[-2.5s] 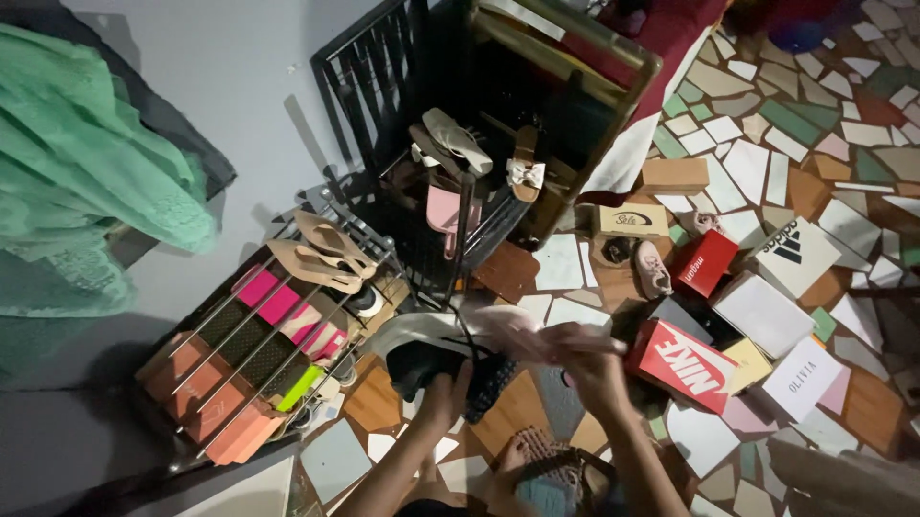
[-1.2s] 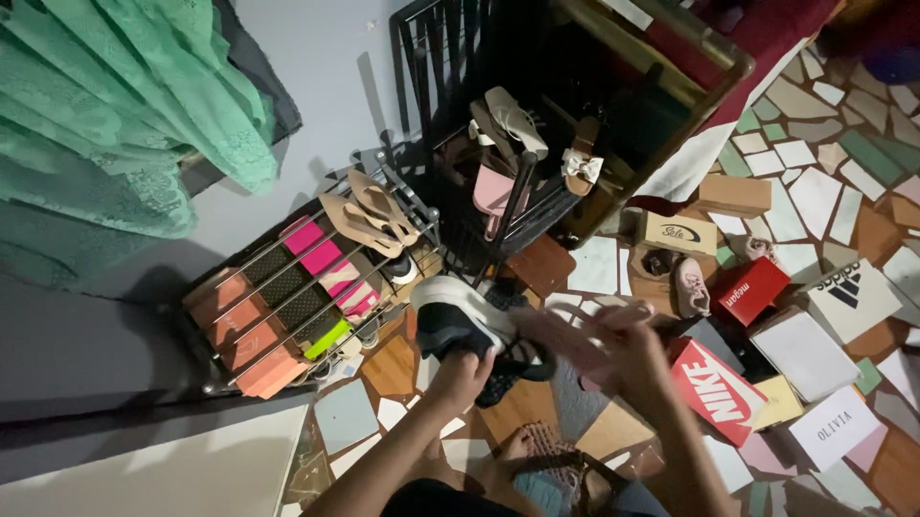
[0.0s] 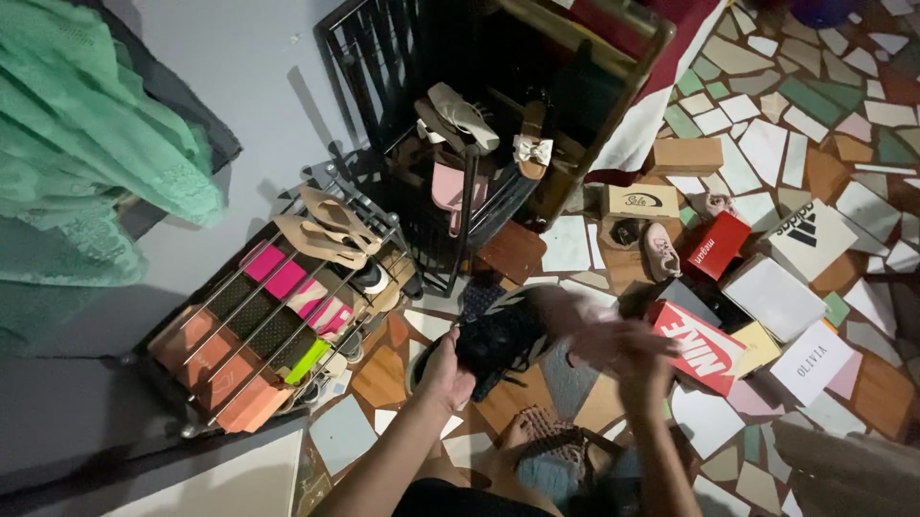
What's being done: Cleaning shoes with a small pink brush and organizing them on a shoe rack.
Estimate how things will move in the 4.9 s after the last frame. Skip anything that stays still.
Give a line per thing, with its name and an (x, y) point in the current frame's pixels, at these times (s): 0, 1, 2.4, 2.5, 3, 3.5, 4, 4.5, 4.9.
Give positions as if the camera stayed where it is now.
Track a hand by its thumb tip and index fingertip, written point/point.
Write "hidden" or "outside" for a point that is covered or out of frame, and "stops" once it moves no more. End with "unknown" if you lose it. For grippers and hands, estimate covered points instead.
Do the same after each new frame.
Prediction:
black sneaker with white stripes: (492, 339) (465, 276) (485, 280) (497, 285) (479, 286) (455, 303) (442, 309) (405, 321) (394, 321)
small pink brush: (592, 327) (541, 352) (567, 319) (610, 273) (564, 316) (603, 294) (580, 272) (518, 261) (484, 255)
left hand: (453, 329)/(482, 327) (438, 300)/(453, 288) (447, 314)/(464, 305) (452, 316)/(474, 308) (464, 308)/(478, 301) (442, 325)/(454, 340) (458, 353)/(463, 327) (432, 340)/(429, 363) (420, 346)/(414, 357)
right hand: (624, 343)/(620, 336) (563, 352)/(563, 354) (594, 321)/(586, 333) (639, 285)/(626, 296) (587, 323)/(584, 315) (627, 306)/(611, 298) (590, 271)/(582, 274) (532, 263)/(532, 266) (476, 244)/(472, 246)

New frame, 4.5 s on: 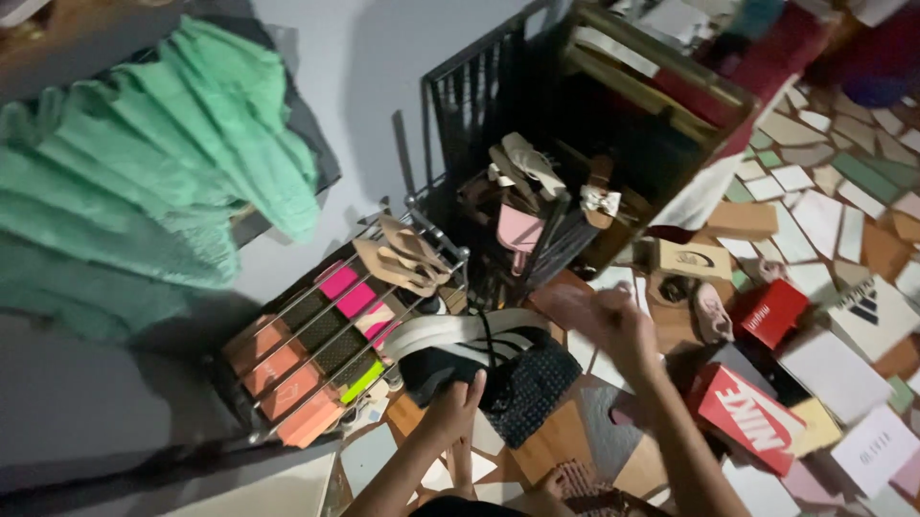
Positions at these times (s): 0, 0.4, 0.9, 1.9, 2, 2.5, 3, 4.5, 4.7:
black sneaker with white stripes: (460, 352) (449, 351) (409, 390) (399, 410) (386, 425) (416, 399) (379, 365) (431, 350) (418, 365)
small pink brush: (578, 309) (549, 294) (480, 286) (472, 307) (498, 281) (480, 280) (453, 302) (522, 250) (522, 250)
left hand: (484, 374)/(478, 397) (470, 379)/(463, 390) (453, 408)/(448, 388) (424, 411)/(418, 418) (413, 421)/(413, 431) (404, 431)/(411, 398) (415, 426)/(418, 407) (465, 394)/(469, 385) (455, 402)/(453, 392)
right hand: (592, 313)/(592, 315) (538, 287)/(534, 289) (476, 292)/(479, 287) (475, 307)/(466, 308) (495, 299)/(484, 295) (500, 288)/(494, 285) (482, 310)/(485, 317) (554, 189)/(551, 196) (543, 196)/(542, 200)

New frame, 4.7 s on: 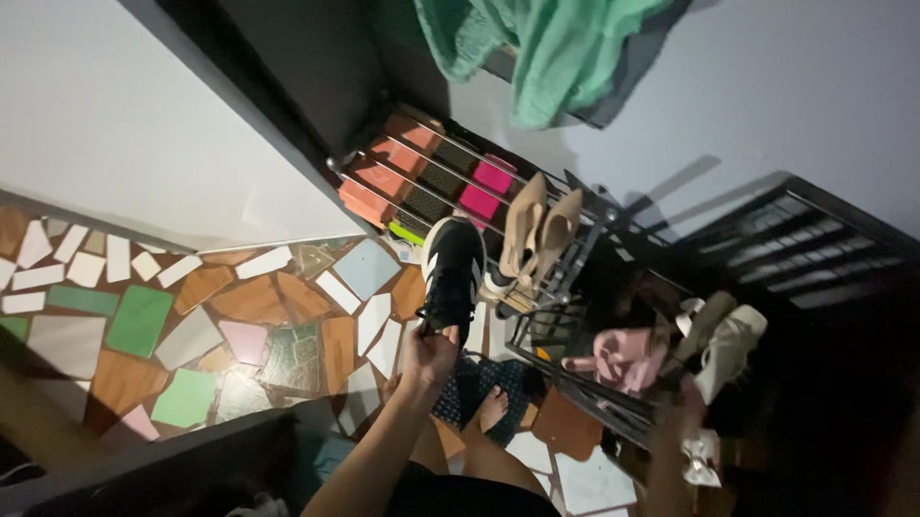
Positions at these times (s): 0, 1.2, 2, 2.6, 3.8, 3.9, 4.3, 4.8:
black sneaker with white stripes: (451, 277) (461, 215) (450, 208) (441, 218) (432, 235) (431, 230) (437, 217) (436, 225)
left hand: (425, 320)/(432, 317) (432, 221)/(442, 226) (438, 203)/(436, 209) (420, 247)/(419, 256) (340, 229)/(343, 238) (359, 221)/(362, 230) (457, 257)/(460, 263) (444, 247)/(449, 258)
right hand: (684, 378)/(678, 377) (473, 247)/(482, 233) (478, 219)/(474, 230) (454, 235)/(455, 206) (528, 202)/(537, 202) (524, 197)/(532, 198) (466, 248)/(453, 263) (464, 258)/(465, 258)

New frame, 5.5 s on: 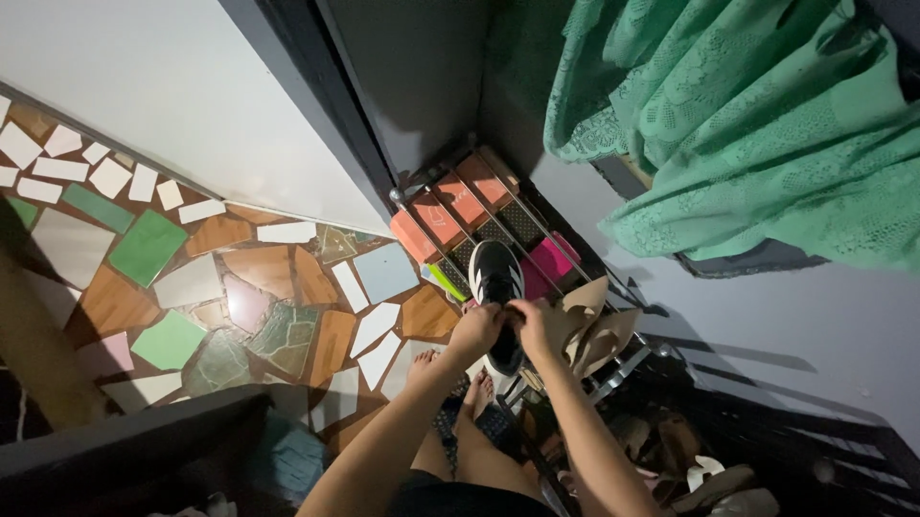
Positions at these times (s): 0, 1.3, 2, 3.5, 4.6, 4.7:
left hand: (503, 315)/(499, 316) (459, 301)/(459, 300) (446, 303)/(447, 311) (490, 295)/(480, 298) (467, 302)/(462, 309) (477, 311)/(468, 309)
right hand: (513, 312)/(510, 302) (563, 329)/(561, 327) (530, 318)/(530, 324) (491, 307)/(497, 298) (518, 330)/(545, 324) (501, 344)/(530, 336)

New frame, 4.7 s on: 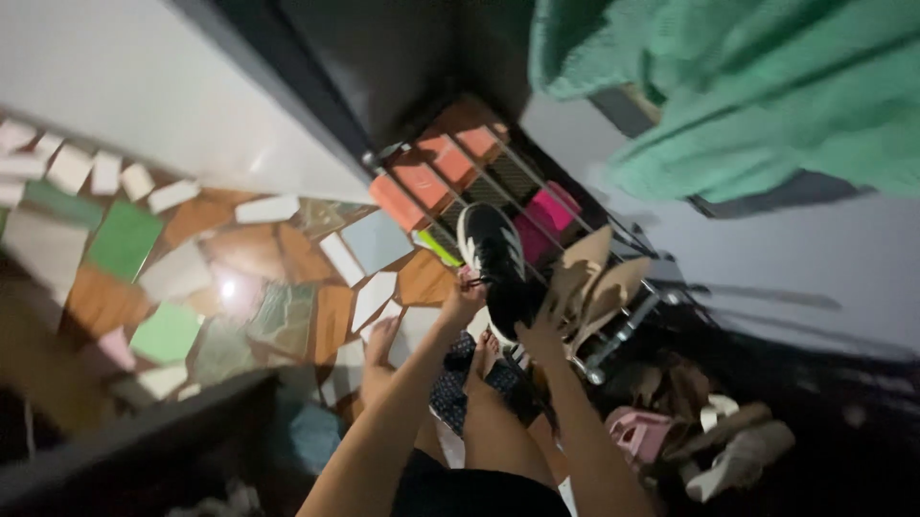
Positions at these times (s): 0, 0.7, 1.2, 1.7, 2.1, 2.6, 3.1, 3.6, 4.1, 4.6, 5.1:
black sneaker with white stripes: (499, 269) (470, 367) (501, 377) (511, 384) (518, 355) (540, 319) (547, 314) (531, 333) stops
black sneaker with white stripes: hidden (535, 322) (517, 325) (499, 328) (444, 359) (416, 352) (404, 346) (493, 265) (508, 259) stops
left hand: (487, 288)/(478, 287) (431, 373)/(432, 356) (494, 325)/(520, 310) (455, 345)/(468, 340) (380, 374)/(395, 374) (342, 382)/(354, 380) (328, 393)/(339, 385) (438, 316)/(450, 311) (483, 260)/(488, 246) (493, 237)/(496, 233) (501, 231)/(496, 229)
right hand: (517, 317)/(545, 303) (428, 416)/(439, 416) (454, 415)/(462, 414) (477, 428)/(484, 423) (499, 384)/(501, 385) (540, 335)/(536, 340) (539, 346)/(524, 347) (491, 305)/(505, 296) (515, 291)/(520, 295) (546, 288)/(543, 290) (541, 296)/(530, 293)

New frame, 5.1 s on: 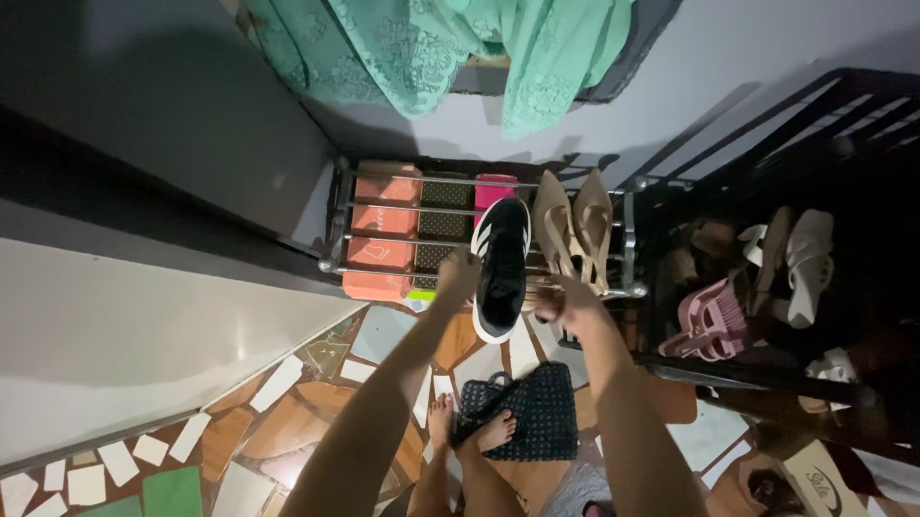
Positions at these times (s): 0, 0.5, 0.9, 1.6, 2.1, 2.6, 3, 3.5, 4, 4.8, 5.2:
left hand: (478, 256)/(473, 259) (518, 274)/(518, 275) (508, 256)/(504, 255) (518, 264)/(515, 263) (509, 257)/(498, 261) (468, 258)/(467, 257) (481, 261)/(482, 267) (491, 258)/(497, 264) (520, 268)/(521, 260) (521, 265)/(508, 268) (506, 258)/(500, 267)
right hand: (556, 274)/(545, 280) (522, 278)/(520, 279) (543, 290)/(534, 273) (522, 286)/(524, 277) (546, 277)/(544, 278) (608, 305)/(603, 315) (530, 293)/(536, 283) (546, 264)/(531, 270) (522, 272)/(520, 259) (515, 282)/(521, 281) (546, 270)/(547, 269)

